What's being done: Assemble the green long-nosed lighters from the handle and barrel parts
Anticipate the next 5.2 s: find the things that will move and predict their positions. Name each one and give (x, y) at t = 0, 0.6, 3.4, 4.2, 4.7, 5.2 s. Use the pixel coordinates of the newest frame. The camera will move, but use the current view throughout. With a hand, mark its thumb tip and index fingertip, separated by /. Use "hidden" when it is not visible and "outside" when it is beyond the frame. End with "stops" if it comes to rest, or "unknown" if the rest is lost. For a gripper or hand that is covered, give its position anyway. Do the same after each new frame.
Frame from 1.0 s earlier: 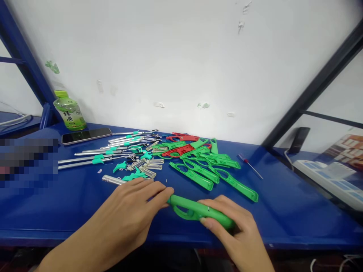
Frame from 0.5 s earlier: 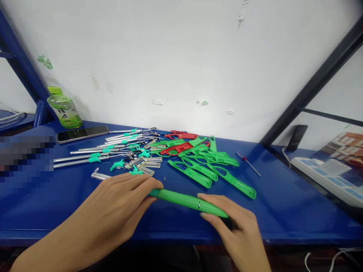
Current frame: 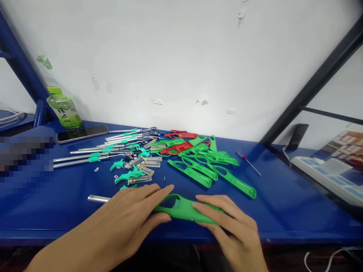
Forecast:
green long-nosed lighter: (173, 208) (176, 208) (157, 205) stops
purple and red screwdriver: (247, 162) (247, 162) hidden (195, 161) (193, 161) (206, 163)
tiny metal screw: (164, 178) (164, 178) hidden (162, 182) (163, 183) (178, 193)
left hand: (160, 218)/(172, 187) (173, 209)/(173, 213) (156, 182)/(166, 183) (157, 181)/(163, 187) (159, 182)/(165, 178) (173, 191)/(181, 180)

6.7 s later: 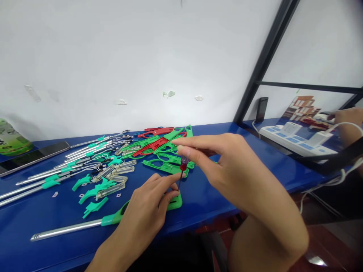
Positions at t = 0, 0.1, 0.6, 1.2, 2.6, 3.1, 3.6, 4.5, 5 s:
green long-nosed lighter: (124, 213) (122, 214) (122, 211) (147, 207) (144, 202) stops
purple and red screwdriver: (183, 166) (183, 167) (180, 172) (170, 175) (155, 178) (161, 176) (162, 174) (161, 170) (157, 179)
left hand: (170, 187)/(183, 179) (171, 188)/(183, 180) (166, 193)/(184, 188) (153, 211)/(167, 196) (148, 206)/(162, 192) stops
right hand: (179, 147)/(166, 147) (179, 147)/(166, 149) (174, 156)/(168, 163) (168, 162)/(157, 161) (153, 164)/(142, 168) (157, 163)/(156, 170) (152, 162)/(158, 169) (152, 171)/(159, 179) (150, 170)/(145, 178)

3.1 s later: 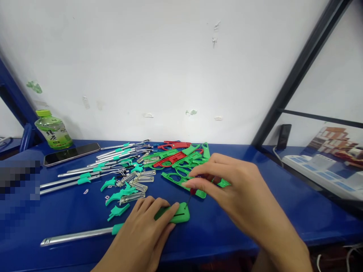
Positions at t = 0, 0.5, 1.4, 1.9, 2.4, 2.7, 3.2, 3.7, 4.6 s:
right hand: (189, 178)/(188, 185) (184, 177)/(188, 184) (184, 185)/(191, 194) (186, 184)/(180, 191) (183, 183)/(184, 182) (192, 179)/(184, 182) (183, 180)/(196, 186) (184, 174)/(189, 180) (181, 180)/(184, 178)

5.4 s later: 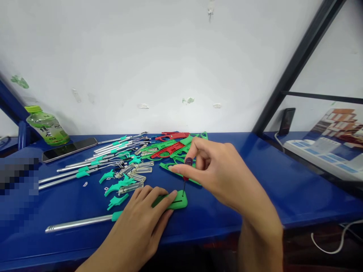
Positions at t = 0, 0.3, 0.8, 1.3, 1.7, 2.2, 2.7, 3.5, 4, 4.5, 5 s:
green long-nosed lighter: (158, 201) (158, 201) (157, 209) (143, 197) (264, 141) (252, 157) stops
purple and red screwdriver: (186, 175) (185, 171) (201, 145) (198, 182) (314, 156) (292, 168) (259, 161) hidden hidden (225, 168) (179, 192)
green handle half shell: hidden hidden hidden (212, 154) (212, 154) (212, 154) (212, 154) (212, 154) (206, 153) (198, 174) (157, 209)
left hand: (167, 207)/(181, 194) (167, 206)/(181, 194) (161, 208)/(181, 197) (131, 212)/(152, 215) (136, 191)/(150, 183) (131, 179)/(141, 174) (128, 179)/(135, 171) unknown
right hand: (170, 168)/(193, 168) (171, 158)/(185, 167) (186, 143)/(191, 161) (172, 187)/(181, 198) (287, 151)/(302, 176) (271, 161)/(280, 178) (239, 163)/(238, 165) (224, 157)/(223, 159) (218, 154)/(218, 149) (207, 176)/(205, 168) (175, 211)/(172, 192)

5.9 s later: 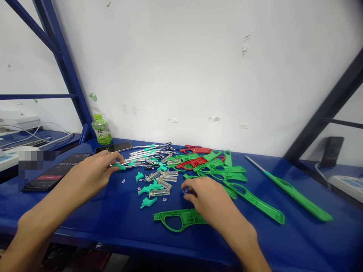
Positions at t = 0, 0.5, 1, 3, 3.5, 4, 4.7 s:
purple and red screwdriver: (187, 190) (197, 198) stops
metal barrel with teal collar and wires: (119, 166) (137, 188) (147, 202) (149, 218) stops
teal plastic trigger: (146, 190) (146, 190) (146, 190) (146, 190) (146, 190) (146, 190) (139, 183)
left hand: (116, 163)/(123, 163) (139, 188)/(144, 183) (147, 202)/(155, 197) (147, 221)/(145, 228) unknown
right hand: (189, 195)/(182, 191) (182, 218)/(180, 173) (176, 219)/(170, 191) (192, 229)/(194, 221) (194, 222)/(193, 225) (188, 221)/(192, 224) (190, 220)/(190, 225)

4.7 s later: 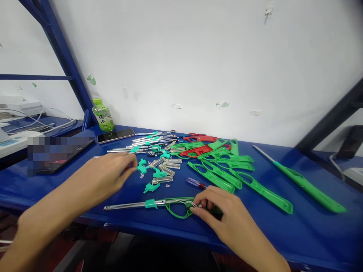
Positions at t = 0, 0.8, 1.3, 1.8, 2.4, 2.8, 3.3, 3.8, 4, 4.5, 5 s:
green handle half shell: (186, 206) (189, 209) (190, 209) (192, 211) stops
metal barrel with teal collar and wires: (150, 204) (177, 198) (115, 203) (118, 200) (121, 200) (122, 200) (123, 199) (121, 200) stops
teal plastic trigger: (141, 169) (181, 204) (184, 205) (187, 205) (190, 203) stops
left hand: (137, 169)/(132, 175) (171, 199)/(167, 211) (173, 201)/(169, 212) (178, 199)/(173, 209) (180, 197)/(178, 207) (181, 196)/(179, 206) (182, 199)/(180, 207) (181, 197)/(181, 205) (180, 196)/(180, 202) (181, 196)/(180, 202) (179, 193)/(178, 200)
right hand: (193, 206)/(193, 211) (196, 202)/(194, 206) (195, 206)/(192, 207) (197, 202)/(196, 207) (201, 198)/(200, 205) (203, 196)/(201, 204) (204, 195)/(199, 205) (200, 197)/(198, 199) (200, 198)/(196, 200) (200, 203)/(198, 201) (199, 201)/(200, 205)

